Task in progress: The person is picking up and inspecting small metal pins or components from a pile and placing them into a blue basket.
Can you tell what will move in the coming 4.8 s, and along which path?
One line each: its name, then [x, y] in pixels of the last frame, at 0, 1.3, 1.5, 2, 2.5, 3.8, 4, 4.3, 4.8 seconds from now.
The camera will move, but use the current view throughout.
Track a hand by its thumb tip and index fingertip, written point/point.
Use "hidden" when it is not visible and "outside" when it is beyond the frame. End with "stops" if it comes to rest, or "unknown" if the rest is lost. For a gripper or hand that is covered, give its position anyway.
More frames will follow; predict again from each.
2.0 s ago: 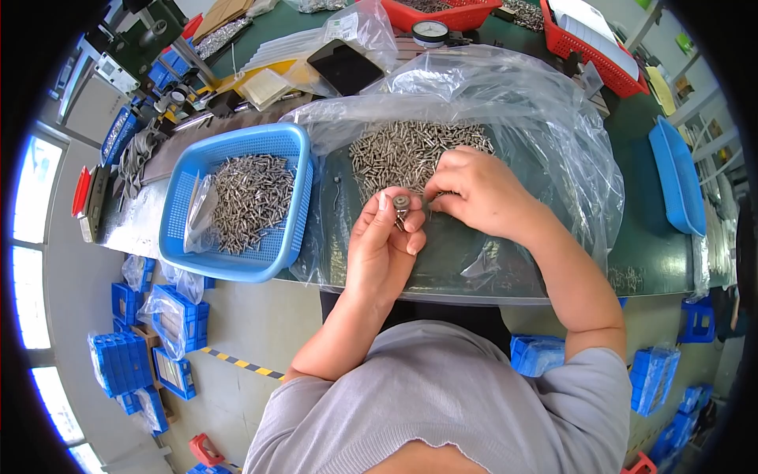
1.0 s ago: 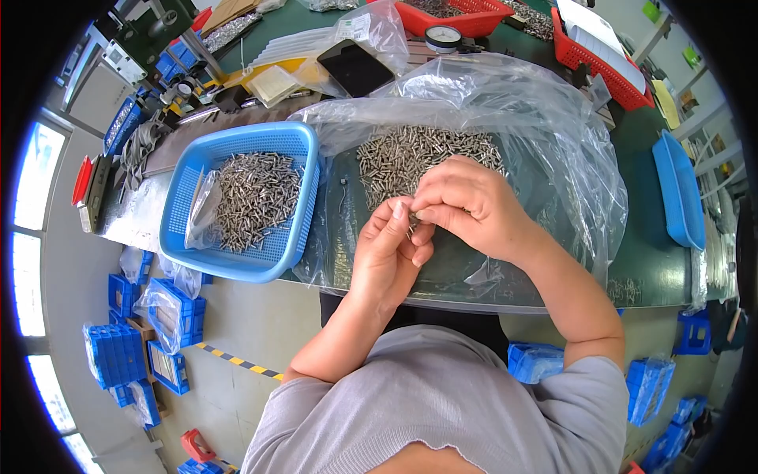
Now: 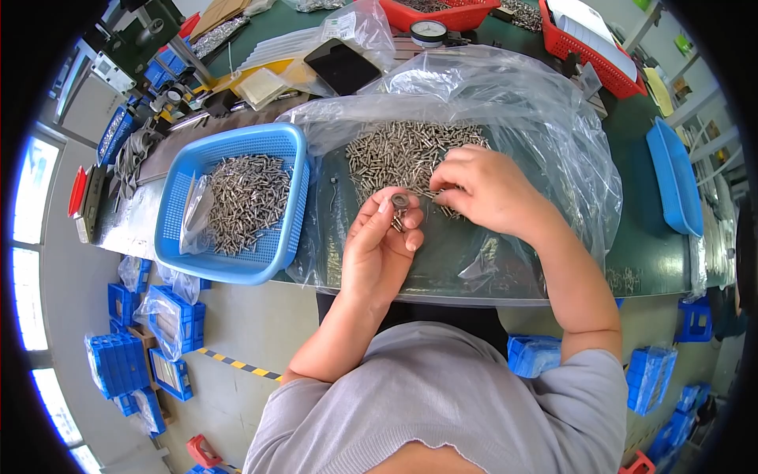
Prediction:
right hand: [446, 196]/[446, 185] [440, 199]/[437, 191] [430, 192]/[436, 190] [417, 205]/[423, 200] [422, 200]/[424, 191] [419, 201]/[428, 200] [417, 202]/[427, 201] [413, 212]/[417, 203] [436, 198]/[437, 189]

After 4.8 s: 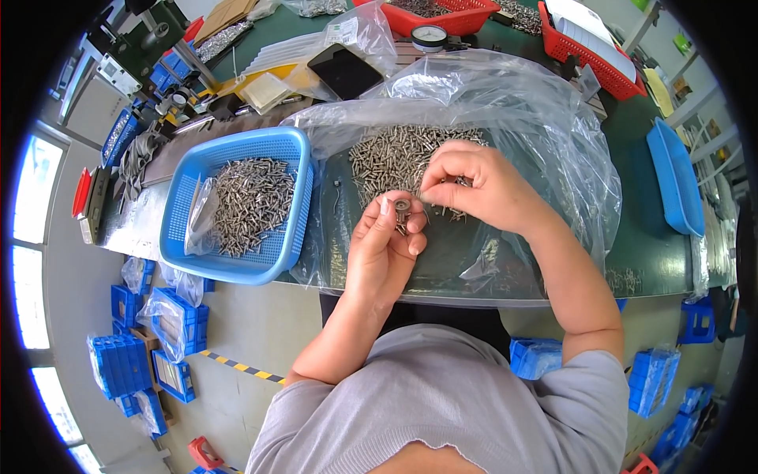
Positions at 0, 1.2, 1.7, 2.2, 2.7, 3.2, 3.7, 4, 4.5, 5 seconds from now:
round metal ring gauge: [402, 205] [409, 212] [411, 214] [412, 210] [399, 206] [400, 207] [407, 208] [409, 211] [406, 218] [381, 199]
handful of metal pins: [400, 223] [406, 226] [407, 229] [409, 228] [399, 223] [399, 224] [404, 225] [405, 229] [392, 223] [379, 217]
left hand: [384, 200]/[405, 195] [389, 203]/[406, 200] [392, 204]/[409, 205] [392, 202]/[414, 203] [381, 201]/[403, 192] [383, 201]/[405, 192] [388, 201]/[406, 199] [391, 201]/[408, 200] [392, 203]/[414, 213] [355, 190]/[381, 185]
right hand: [437, 200]/[438, 191] [421, 205]/[420, 204] [422, 213]/[421, 205] [427, 208]/[424, 195] [438, 197]/[435, 187] [435, 188]/[437, 186] [427, 195]/[430, 193] [418, 205]/[423, 203] [409, 227]/[417, 208] [418, 191]/[417, 183]

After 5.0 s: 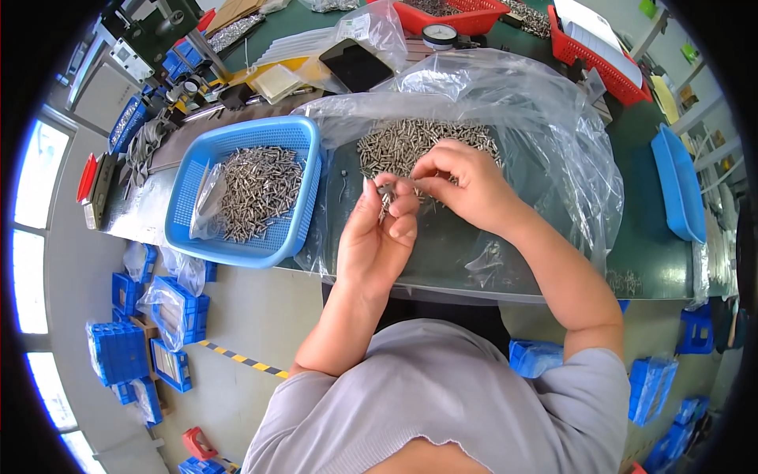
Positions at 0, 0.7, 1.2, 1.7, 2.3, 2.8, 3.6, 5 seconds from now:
round metal ring gauge: [386, 191] [343, 205] [363, 209] [387, 206] [396, 210] [395, 211] [359, 203] [394, 211]
handful of metal pins: [384, 209] [343, 220] [362, 224] [383, 221] [392, 225] [392, 224] [359, 217] [392, 226]
small metal pin: hidden hidden [409, 192] [413, 187] [398, 206] hidden hidden hidden
left hand: [361, 181]/[387, 178] [321, 202]/[343, 194] [343, 205]/[362, 198] [370, 193]/[390, 196] [380, 197]/[397, 197] [383, 196]/[401, 203] [337, 200]/[356, 185] [377, 197]/[394, 201]
right hand: [422, 185]/[422, 177] [405, 207]/[392, 193] [422, 197]/[420, 189] [420, 190]/[425, 185] [408, 206]/[408, 202] [407, 209]/[409, 194] [413, 196]/[402, 195] [399, 209]/[411, 199]

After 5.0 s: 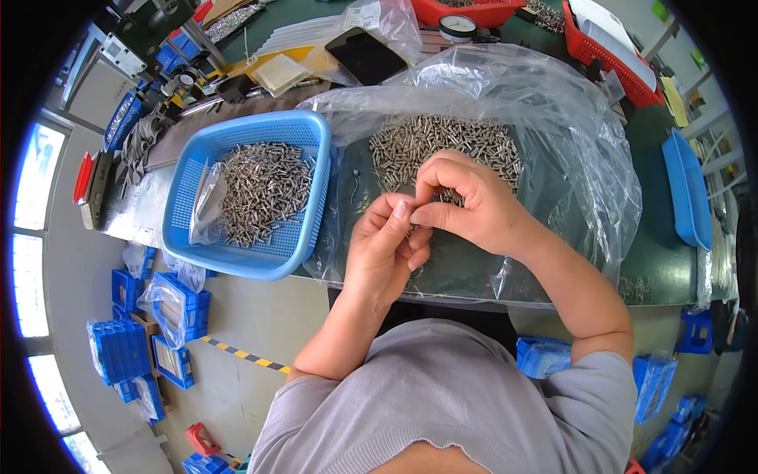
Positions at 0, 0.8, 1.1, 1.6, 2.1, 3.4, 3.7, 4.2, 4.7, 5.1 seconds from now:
round metal ring gauge: [412, 216] [399, 202] [402, 205] [416, 214] [417, 215] [395, 204] [401, 205] [411, 207] [413, 214] [393, 203]
handful of metal pins: [410, 231] [398, 221] [401, 224] [411, 232] [412, 232] [395, 222] [399, 223] [406, 226] [410, 229] [395, 221]
left hand: [394, 200]/[411, 204] [380, 198]/[402, 184] [383, 200]/[403, 190] [398, 201]/[416, 204] [402, 202]/[419, 203] [377, 195]/[402, 190] [381, 197]/[407, 186] [392, 197]/[412, 197] [396, 201]/[414, 204] [371, 193]/[399, 193]
right hand: [418, 213]/[430, 203] [448, 198]/[448, 191] [442, 205]/[442, 197] [433, 195]/[439, 198] [430, 202]/[433, 203] [438, 180]/[438, 173] [438, 194]/[439, 188] [428, 195]/[434, 196] [421, 211]/[425, 198] [426, 201]/[424, 189]

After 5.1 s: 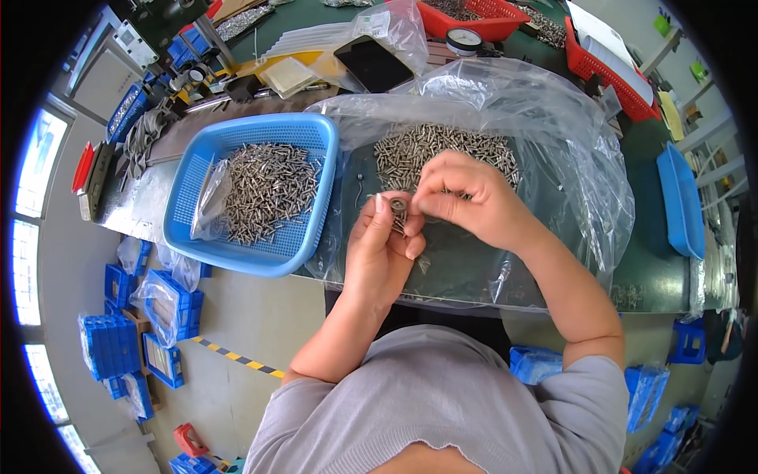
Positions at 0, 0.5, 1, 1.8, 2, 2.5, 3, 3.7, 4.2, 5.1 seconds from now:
round metal ring gauge: [397, 206] [390, 204] [414, 212] [411, 221] [414, 213] [386, 205] [406, 214] [412, 222] [401, 204] [417, 211]
left hand: [376, 196]/[403, 197] [368, 198]/[399, 192] [398, 205]/[412, 202] [397, 205]/[416, 209] [397, 202]/[419, 205] [362, 199]/[387, 190] [383, 200]/[406, 203] [394, 201]/[413, 212] [383, 199]/[408, 191] [400, 203]/[414, 200]
right hand: [429, 205]/[427, 194] [437, 204]/[439, 197] [427, 207]/[434, 199] [421, 219]/[412, 203] [423, 210]/[428, 199] [428, 218]/[430, 213] [431, 198]/[436, 199] [422, 221]/[428, 205] [447, 188]/[448, 178] [428, 204]/[425, 205]

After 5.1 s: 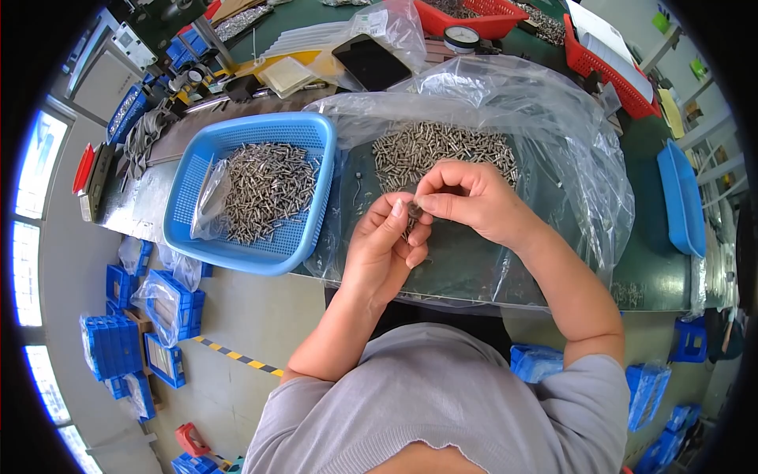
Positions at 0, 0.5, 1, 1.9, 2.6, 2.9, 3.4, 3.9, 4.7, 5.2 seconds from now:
right hand: [426, 203]/[423, 203] [425, 211]/[429, 207] [425, 214]/[429, 201] [434, 188]/[438, 183] [419, 218]/[424, 203] [424, 214]/[431, 199] [446, 202]/[443, 193] [431, 196]/[437, 196] [425, 214]/[428, 199] [444, 207]/[443, 200]

